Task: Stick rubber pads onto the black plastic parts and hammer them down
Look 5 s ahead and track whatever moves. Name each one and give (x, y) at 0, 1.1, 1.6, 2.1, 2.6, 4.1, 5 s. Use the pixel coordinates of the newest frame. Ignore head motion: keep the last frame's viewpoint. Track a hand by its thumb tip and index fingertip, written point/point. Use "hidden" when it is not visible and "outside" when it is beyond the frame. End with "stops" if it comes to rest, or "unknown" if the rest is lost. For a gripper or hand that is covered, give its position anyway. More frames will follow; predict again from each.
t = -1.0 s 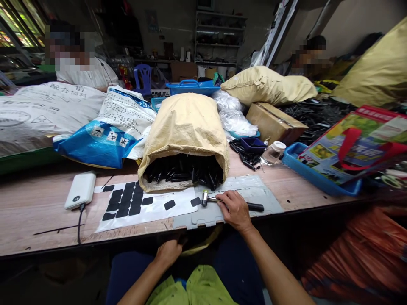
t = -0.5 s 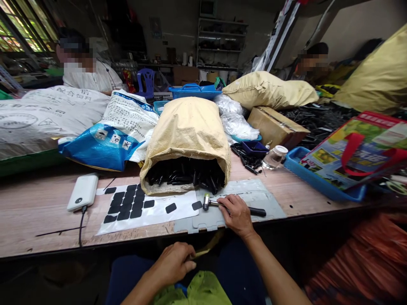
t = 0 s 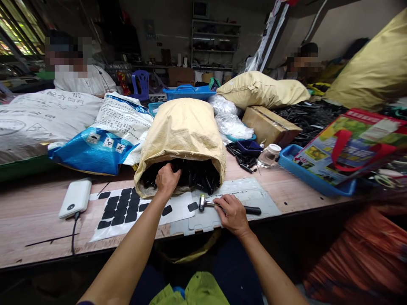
small hammer with black handle: (228, 207) (225, 206) (205, 216) (213, 217) (226, 208) (227, 203) (228, 204)
black plastic part: hidden (182, 208) (179, 207) (181, 208) (175, 202) hidden hidden
left hand: (180, 170)/(175, 169) (181, 211)/(183, 206) (182, 212)/(182, 208) (182, 211)/(183, 206) (176, 204)/(178, 199) (183, 254)/(185, 242) (179, 189)/(178, 185)
right hand: (217, 206)/(214, 202) (215, 204)/(211, 201) (196, 211)/(188, 204) (203, 210)/(196, 203) (216, 204)/(212, 201) (217, 203)/(214, 198) (217, 203)/(214, 199)

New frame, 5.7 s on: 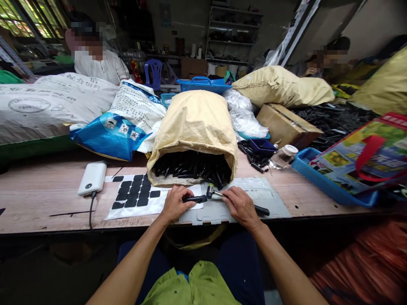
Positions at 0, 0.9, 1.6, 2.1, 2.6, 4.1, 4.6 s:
small hammer with black handle: (235, 202) (226, 212) (241, 198) (241, 198) (242, 198) (242, 198) (234, 205)
black plastic part: (194, 199) (193, 199) (185, 192) hidden hidden hidden hidden
left hand: (194, 201)/(193, 197) (193, 201)/(193, 197) (187, 195)/(186, 190) (187, 238)/(188, 232) (183, 247)/(186, 242) (192, 204)/(192, 199) (195, 204)/(193, 199)
right hand: (225, 197)/(220, 193) (216, 204)/(207, 196) (234, 198)/(228, 194) (233, 200)/(229, 195) (233, 199)/(230, 195) (232, 199)/(229, 195) (223, 199)/(216, 191)

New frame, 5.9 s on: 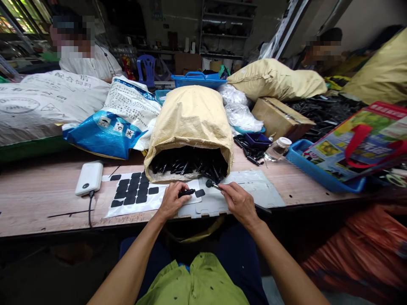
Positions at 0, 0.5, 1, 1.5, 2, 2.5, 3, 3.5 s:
small hammer with black handle: (236, 197) (235, 194) (236, 194) (235, 194) (236, 193) (236, 194) (236, 194) (220, 202)
black plastic part: (186, 192) (182, 191) (188, 202) hidden hidden hidden hidden hidden
black plastic part: hidden hidden hidden hidden hidden (185, 172) (190, 195) (189, 196)
left hand: (190, 196)/(189, 191) (186, 194)/(185, 189) (191, 207)/(192, 202) (189, 228)/(191, 222) (197, 199)/(196, 198) (186, 176)/(184, 174) (192, 198)/(190, 194) (191, 199)/(190, 195)
right hand: (224, 191)/(218, 186) (225, 193)/(221, 189) (225, 193)/(222, 190) (225, 193)/(222, 190) (225, 193)/(222, 190) (225, 193)/(222, 190) (225, 193)/(221, 190) (210, 197)/(202, 191)

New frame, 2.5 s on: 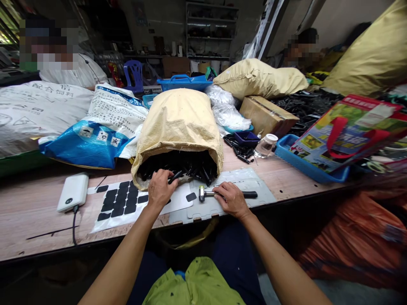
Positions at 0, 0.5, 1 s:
small hammer with black handle: (227, 194) (226, 195) (209, 204)
black plastic part: (174, 177) (181, 200) (180, 200)
left hand: (176, 181)/(174, 179) (183, 203)/(181, 199) (183, 203)/(182, 200)
right hand: (216, 194)/(213, 191) (216, 194)/(212, 192) (199, 201)/(190, 195)

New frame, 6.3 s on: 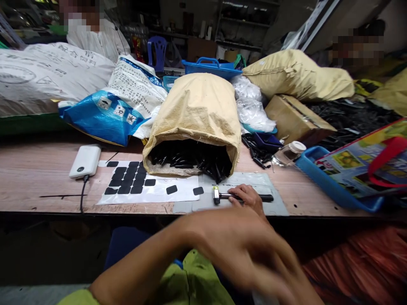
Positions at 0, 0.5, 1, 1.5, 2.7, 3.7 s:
small hammer with black handle: (242, 197) (242, 197) (242, 197) (242, 197) (242, 197) (219, 202)
left hand: (252, 227)/(258, 219) (189, 167)/(188, 166) (188, 169)/(188, 168) (189, 191)/(192, 185) (188, 190)/(187, 187) (187, 191)/(189, 187)
right hand: (231, 196)/(229, 192) (232, 197)/(229, 193) (232, 197)/(230, 193) (232, 197)/(229, 192) (232, 196)/(230, 194) (208, 195)/(201, 187)

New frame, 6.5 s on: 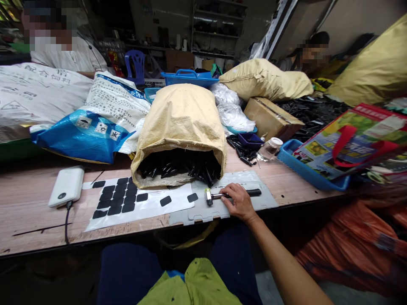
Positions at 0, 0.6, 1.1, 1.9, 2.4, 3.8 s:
small hammer with black handle: (232, 195) (233, 195) (232, 195) (233, 195) (217, 207) (228, 208)
right hand: (224, 197)/(221, 194) (224, 197)/(222, 194) (224, 199)/(222, 194) (223, 196)/(220, 194) (206, 200)/(201, 193) (216, 200)/(210, 192)

